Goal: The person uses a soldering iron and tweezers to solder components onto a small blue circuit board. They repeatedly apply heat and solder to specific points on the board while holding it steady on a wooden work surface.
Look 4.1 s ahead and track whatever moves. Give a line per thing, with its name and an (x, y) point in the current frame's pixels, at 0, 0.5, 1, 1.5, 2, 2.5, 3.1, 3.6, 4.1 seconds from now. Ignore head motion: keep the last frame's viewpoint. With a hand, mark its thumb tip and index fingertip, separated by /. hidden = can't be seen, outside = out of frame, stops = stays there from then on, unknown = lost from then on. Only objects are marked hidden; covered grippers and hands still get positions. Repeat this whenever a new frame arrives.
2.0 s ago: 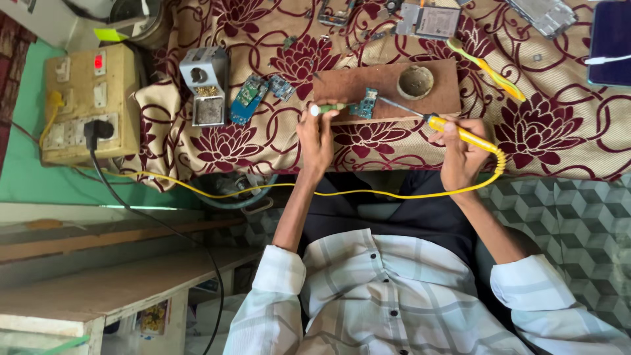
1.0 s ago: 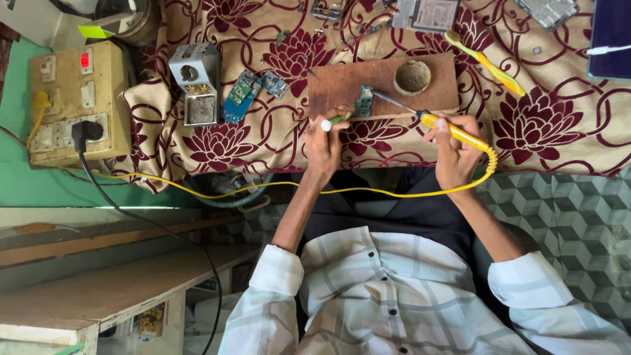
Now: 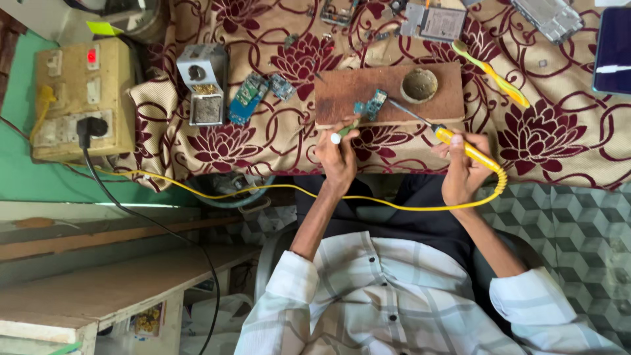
yellow soldering iron: (450, 138) (448, 138) (460, 140) (459, 131) (447, 136) (447, 135) (509, 125) (492, 124) (440, 143)
right hand: (456, 140)/(455, 137) (451, 145)/(457, 134) (477, 141)/(465, 134) (476, 135)/(464, 123) (456, 138)/(448, 127) (462, 138)/(453, 128) (527, 124)/(518, 119) (509, 122)/(499, 114) (448, 154)/(446, 140)

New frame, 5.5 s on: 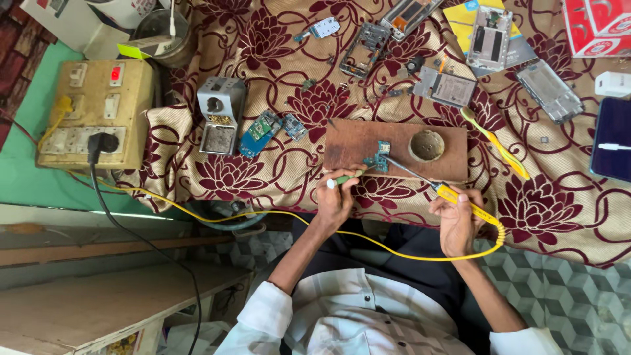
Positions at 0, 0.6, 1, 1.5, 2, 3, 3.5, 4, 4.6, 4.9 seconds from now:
yellow soldering iron: (449, 194) (453, 190) (450, 198) (445, 193) (420, 155) (423, 138) (419, 143) (428, 153) (514, 179) (487, 181)
left hand: (346, 174)/(337, 176) (340, 176)/(350, 170) (347, 176)/(334, 179) (348, 176)/(338, 172) (349, 172)/(341, 165) (347, 174)/(348, 166) stops
right hand: (464, 196)/(453, 189) (472, 192)/(458, 191) (466, 196)/(460, 197) (457, 193)/(456, 196) (418, 148)/(434, 154) (418, 117)/(424, 136) (421, 133)/(421, 131) (434, 143)/(438, 152) (527, 186)/(526, 175) (495, 185)/(493, 176)

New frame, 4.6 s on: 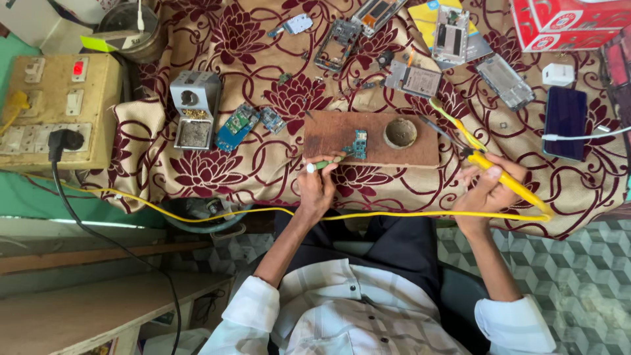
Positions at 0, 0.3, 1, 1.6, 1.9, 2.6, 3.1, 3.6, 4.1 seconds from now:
yellow soldering iron: (481, 162) (457, 166) (441, 186) (414, 191) (423, 184) (416, 187) (415, 192) (416, 192) (461, 179)
green-handled tool with white cap: (322, 165) (321, 164) (318, 159) (323, 159) (325, 161) (321, 150) stops
left hand: (329, 162)/(328, 158) (327, 163)/(327, 157) (319, 160)/(320, 152) (322, 160)/(318, 152) (330, 160)/(333, 154) (324, 153)/(326, 149) (320, 152)/(321, 148) stops
right hand: (494, 167)/(491, 158) (465, 169)/(462, 161) (447, 198)/(445, 183) (423, 199)/(421, 188) (428, 191)/(427, 181) (424, 197)/(423, 185) (424, 201)/(421, 189) (426, 201)/(422, 189) (476, 189)/(469, 175)

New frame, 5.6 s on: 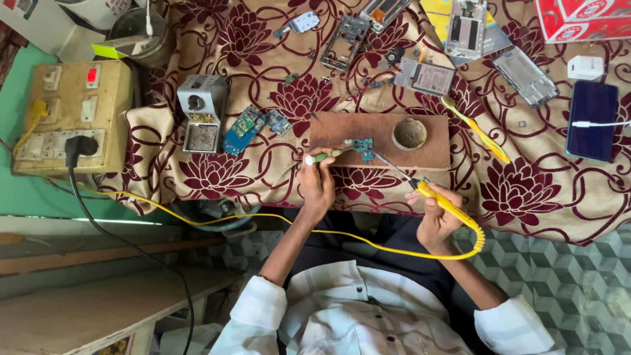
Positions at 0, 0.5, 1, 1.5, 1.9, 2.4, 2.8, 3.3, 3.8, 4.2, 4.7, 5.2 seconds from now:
yellow soldering iron: (428, 191) (431, 190) (431, 185) (430, 185) (444, 207) (433, 197) (432, 194) (431, 194) (426, 179) (408, 154) (409, 136) (481, 155)
right hand: (430, 198)/(434, 186) (434, 200)/(440, 188) (437, 199)/(441, 189) (438, 198)/(442, 188) (442, 220)/(459, 210) (435, 203)/(442, 194) (437, 201)/(441, 191) (437, 201)/(441, 191) (432, 180)/(436, 172) (409, 151)/(416, 153) (405, 130)/(416, 144) (493, 154)/(493, 156)

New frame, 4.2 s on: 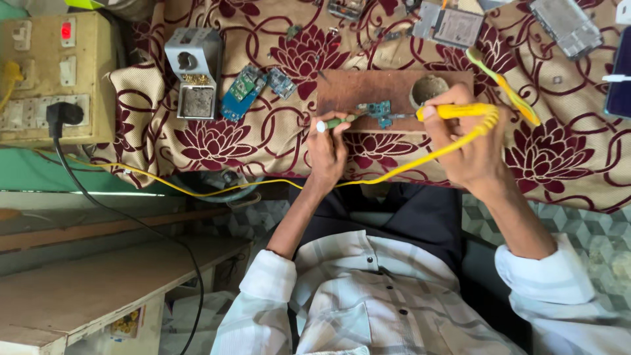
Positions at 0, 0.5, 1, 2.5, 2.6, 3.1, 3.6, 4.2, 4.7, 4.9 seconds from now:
yellow soldering iron: (429, 113) (432, 92) (514, 113) (473, 139) (474, 137) (468, 140) (465, 139) (448, 124) (425, 97) (421, 102)
right hand: (431, 110)/(438, 112) (428, 84)/(439, 101) (529, 111)/(527, 114) (493, 141)/(478, 135) (494, 140)/(479, 134) (486, 142)/(473, 135) (478, 142)/(473, 140) (457, 122)/(463, 128) (420, 82)/(437, 104) (422, 95)/(439, 86)

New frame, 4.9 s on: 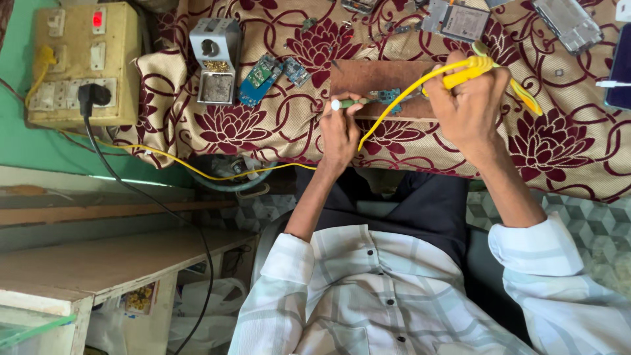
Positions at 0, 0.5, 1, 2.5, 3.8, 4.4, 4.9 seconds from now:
yellow soldering iron: (434, 88) (442, 99) (452, 90) (458, 89) (493, 114) (521, 107) (502, 111)
green-handled tool with white cap: (348, 103) (346, 100) hidden (369, 85) (356, 85) (355, 88) (356, 91)
left hand: (348, 106)/(350, 97) (345, 105)/(350, 94) (291, 265)/(289, 245) (367, 91)/(376, 81) (355, 89)/(366, 82) stops
right hand: (435, 81)/(451, 73) (440, 92)/(448, 100) (437, 90)/(457, 85) (443, 86)/(451, 85) (508, 107)/(507, 112) (530, 102)/(528, 113) (513, 109)/(513, 112)

